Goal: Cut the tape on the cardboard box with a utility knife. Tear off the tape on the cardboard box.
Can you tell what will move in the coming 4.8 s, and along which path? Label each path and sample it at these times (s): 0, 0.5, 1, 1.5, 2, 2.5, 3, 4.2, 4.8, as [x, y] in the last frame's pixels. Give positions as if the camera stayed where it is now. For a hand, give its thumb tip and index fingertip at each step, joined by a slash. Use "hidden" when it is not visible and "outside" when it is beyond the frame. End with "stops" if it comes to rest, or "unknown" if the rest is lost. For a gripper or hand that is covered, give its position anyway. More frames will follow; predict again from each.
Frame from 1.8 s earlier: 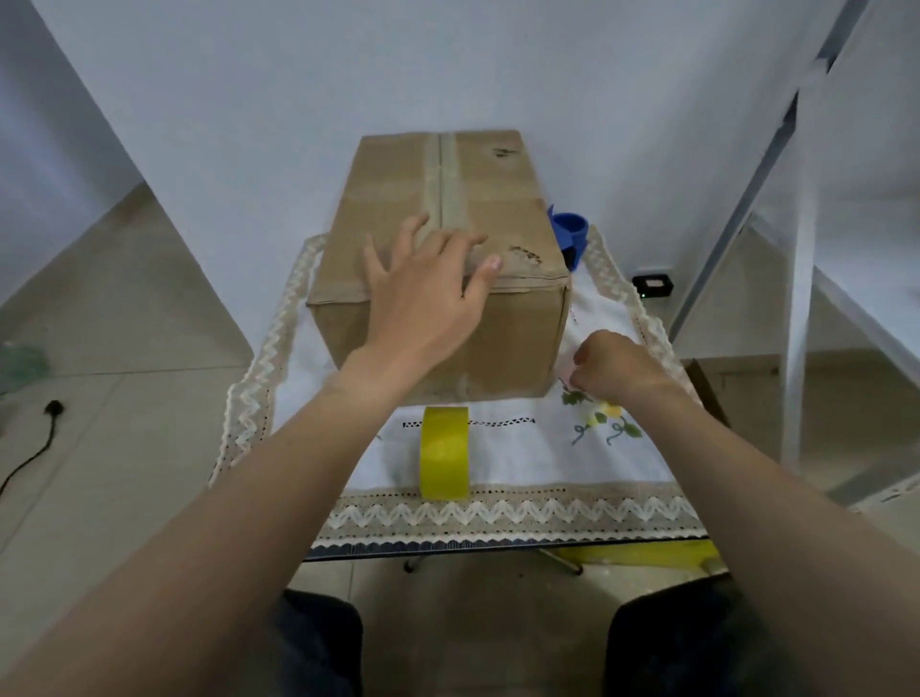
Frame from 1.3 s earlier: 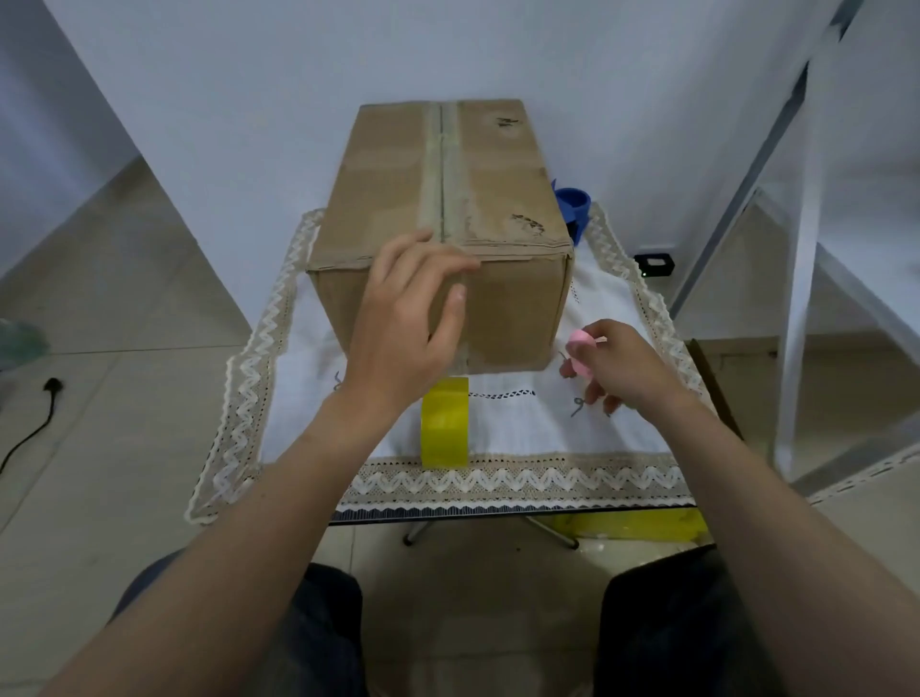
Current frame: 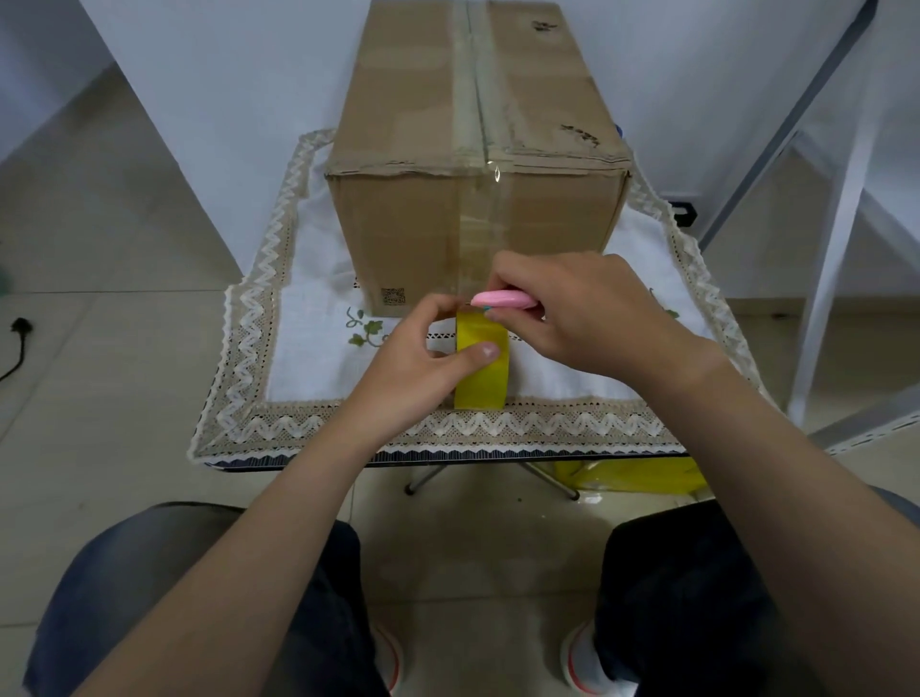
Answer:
yellow tape roll: [482, 359] [481, 360] [480, 361] [480, 361] [479, 359] [482, 361] [487, 363] [673, 252] [668, 235]
small pink utility knife: [505, 299] [492, 299] [488, 309] [484, 309] [505, 311] [569, 314] [624, 308] stops
left hand: [495, 342]/[481, 305] [496, 339]/[476, 295] [496, 337]/[476, 295] [498, 338]/[480, 298] [495, 338]/[476, 294] [494, 342]/[477, 295] [498, 346]/[477, 295] [474, 288]/[481, 298] [478, 284]/[481, 312]
right hand: [485, 310]/[511, 303] [475, 309]/[489, 300] [473, 315]/[484, 309] [472, 308]/[482, 307] [487, 313]/[501, 312] [552, 310]/[569, 319] [613, 313]/[619, 294] [641, 264]/[650, 267] [619, 219]/[636, 176]

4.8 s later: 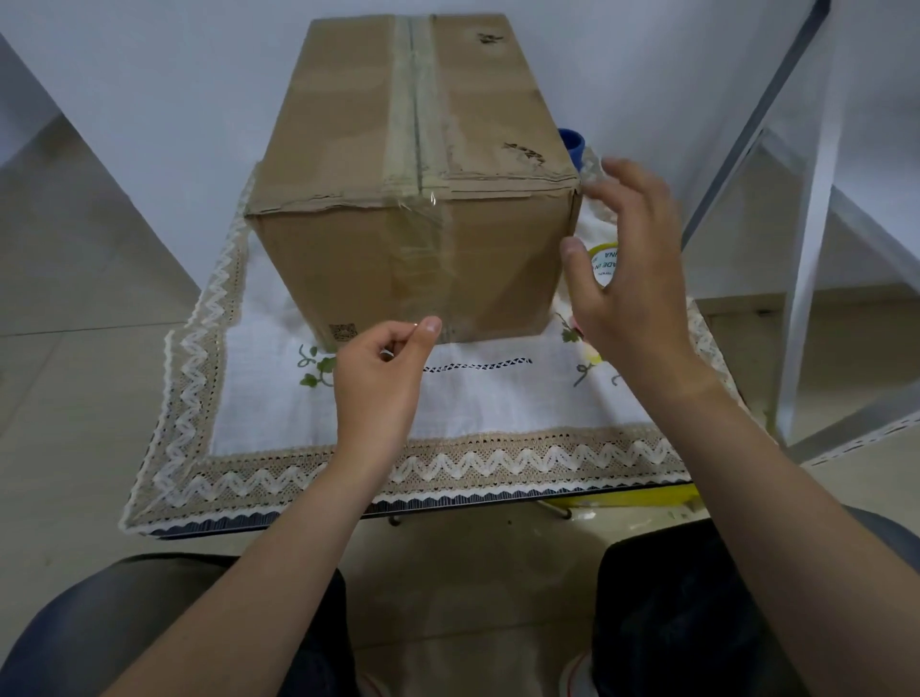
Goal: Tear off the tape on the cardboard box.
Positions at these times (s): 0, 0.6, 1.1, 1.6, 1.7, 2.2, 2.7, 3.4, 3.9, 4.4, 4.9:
left hand: [428, 316]/[434, 345] [420, 314]/[426, 332] [421, 315]/[426, 332] [416, 314]/[418, 323] [418, 313]/[419, 323] [427, 309]/[427, 318] stops
right hand: [572, 240]/[586, 193] [384, 179]/[381, 154] [378, 204]/[385, 153] [385, 189]/[392, 154] [384, 189]/[394, 156] [411, 209]/[420, 149] [430, 268]/[444, 160] [439, 221]/[438, 161] [415, 229]/[456, 192] [359, 219]/[446, 187] [431, 196]/[456, 187]

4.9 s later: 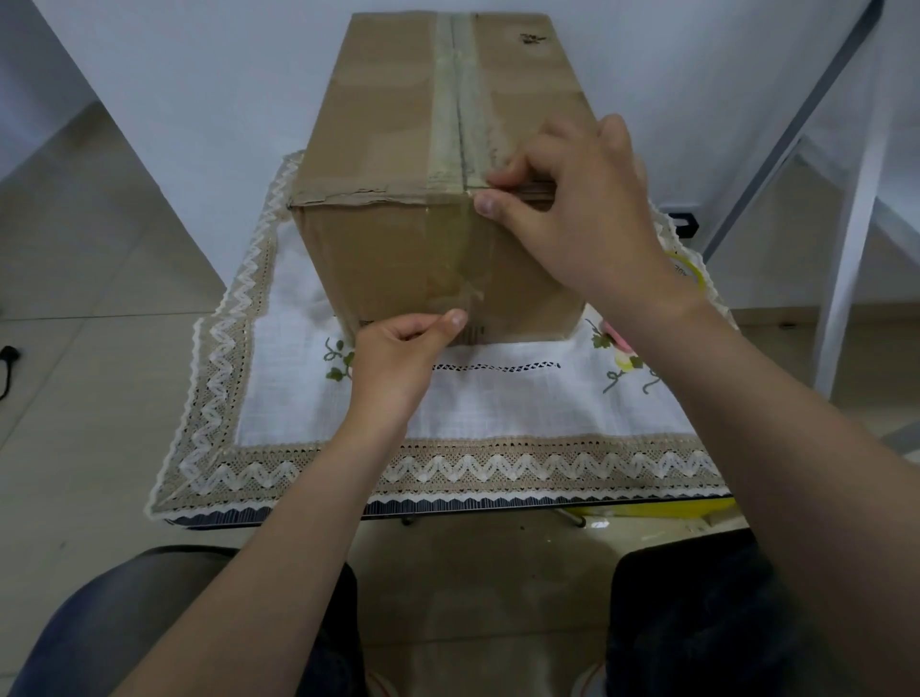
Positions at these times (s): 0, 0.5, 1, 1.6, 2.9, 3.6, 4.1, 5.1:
right hand: [476, 191]/[499, 184] [427, 274]/[504, 192] [445, 279]/[500, 185] [460, 252]/[506, 175] [420, 191]/[498, 170] [443, 261]/[501, 171] [438, 246]/[495, 173] [431, 293]/[503, 168]

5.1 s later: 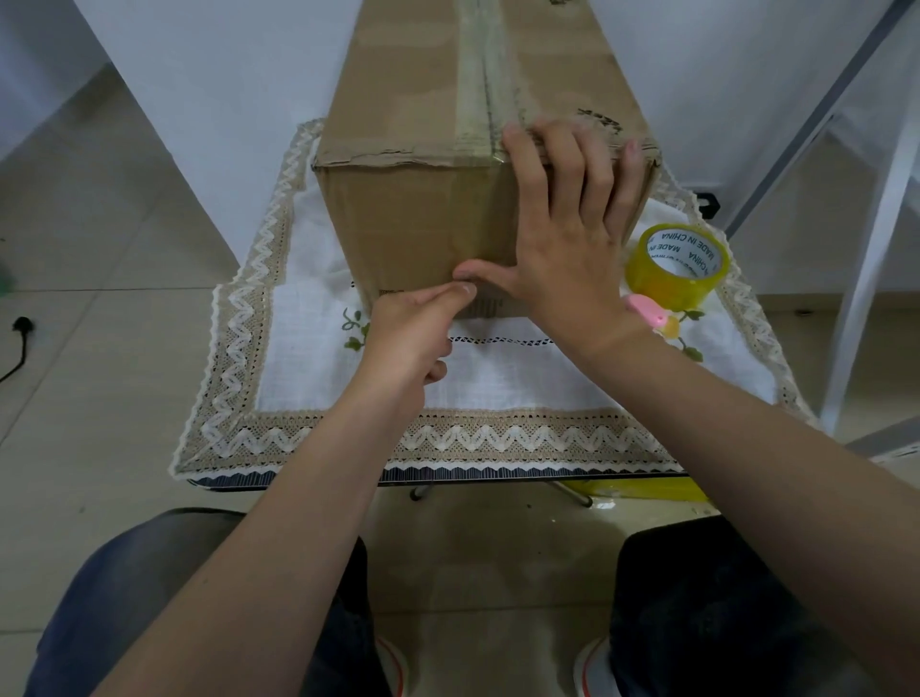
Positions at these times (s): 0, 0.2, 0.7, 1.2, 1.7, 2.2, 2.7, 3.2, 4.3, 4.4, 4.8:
left hand: [468, 287]/[471, 285] [461, 295]/[475, 305] [480, 205]/[440, 115] [468, 289]/[429, 128] [489, 140]/[456, 135] [466, 149]/[467, 118] [447, 150]/[463, 130] [499, 175]/[456, 138] [485, 283]/[441, 138] [490, 276]/[441, 138] [509, 187]/[463, 147]
right hand: [453, 262]/[534, 132] [457, 272]/[532, 128] [488, 196]/[536, 130] [490, 277]/[532, 131] [490, 145]/[522, 140] [496, 145]/[522, 143] [452, 158]/[528, 149] [502, 170]/[529, 148] [485, 269]/[540, 146] [484, 261]/[539, 144] [491, 172]/[539, 160]

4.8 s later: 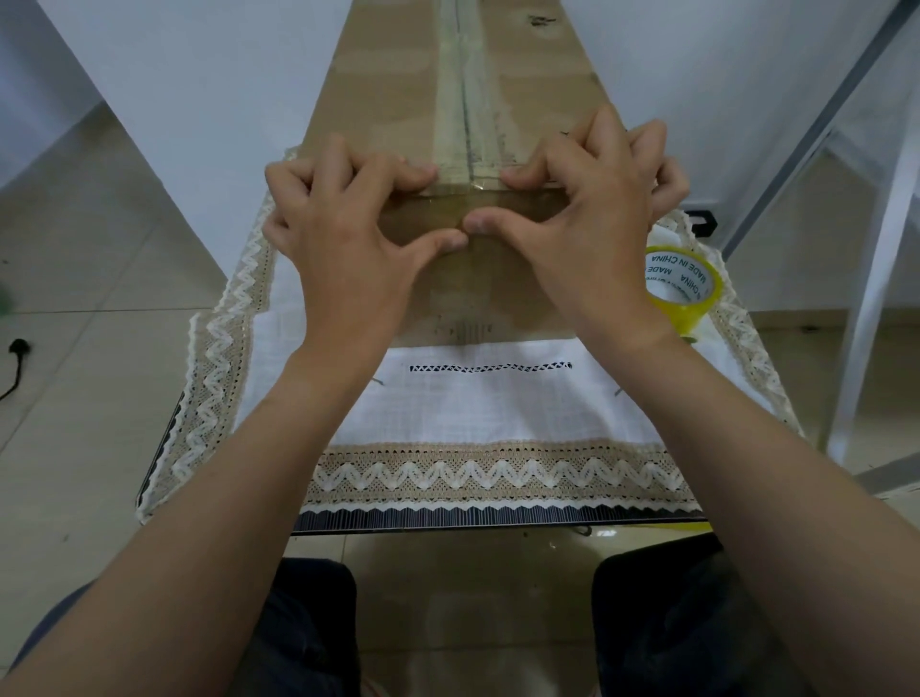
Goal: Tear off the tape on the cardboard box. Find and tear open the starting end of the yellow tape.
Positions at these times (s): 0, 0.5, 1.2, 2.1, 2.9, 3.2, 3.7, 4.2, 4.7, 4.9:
yellow tape roll: [678, 286] [678, 286] [678, 286] [655, 277] [601, 350] [525, 358] [499, 368] [497, 364] [506, 366] [502, 373]
left hand: [478, 220]/[431, 178] [483, 250]/[424, 179] [472, 297]/[411, 171] [547, 293]/[544, 264] [562, 327]/[575, 350] [513, 371]/[522, 351] [506, 388]/[499, 363] [516, 375]/[516, 363] [523, 390]/[520, 367] [525, 396]/[511, 375]
right hand: [460, 204]/[512, 191] [432, 185]/[521, 182] [475, 284]/[521, 180] [656, 293]/[648, 249] [588, 302]/[596, 291] [535, 345]/[534, 296] [519, 358]/[527, 350] [517, 362]/[505, 331] [520, 365]/[522, 349] [514, 372]/[519, 365]

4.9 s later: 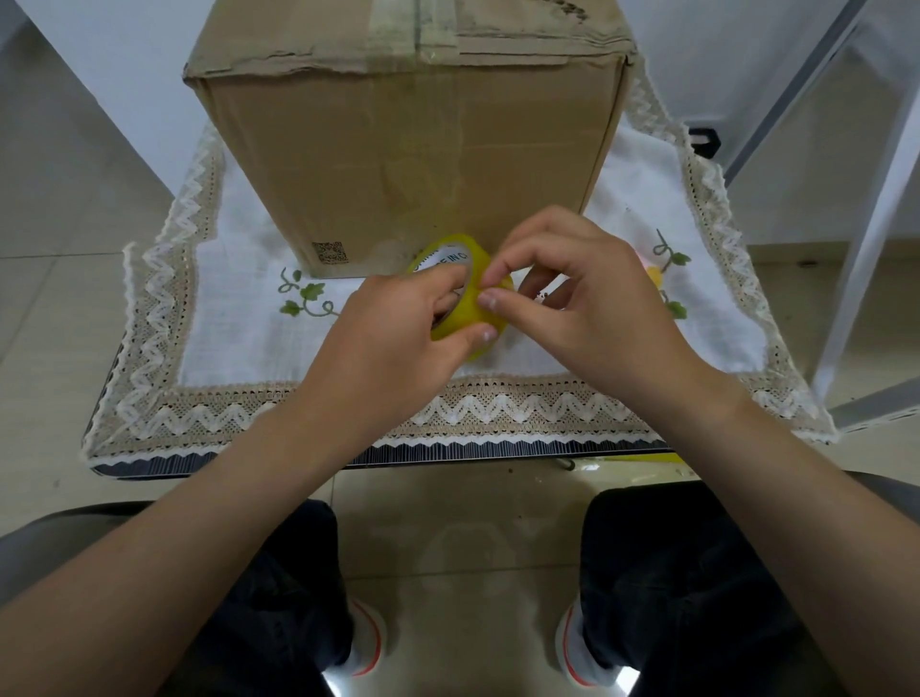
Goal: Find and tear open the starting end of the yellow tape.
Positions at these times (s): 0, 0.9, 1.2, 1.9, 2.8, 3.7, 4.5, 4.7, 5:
left hand: [493, 325]/[480, 303] [490, 321]/[484, 306] [492, 324]/[483, 307] [491, 323]/[482, 310] [492, 320]/[483, 302] [493, 321]/[497, 307] [498, 325]/[489, 301] [495, 329]/[472, 312] [501, 334]/[473, 328]
right hand: [481, 298]/[485, 290] [478, 292]/[482, 278] [477, 302]/[485, 298] [482, 295]/[487, 296] [484, 290]/[491, 278] [485, 305]/[490, 307] [508, 272]/[505, 269] [501, 282]/[497, 283] [509, 284]/[510, 298]

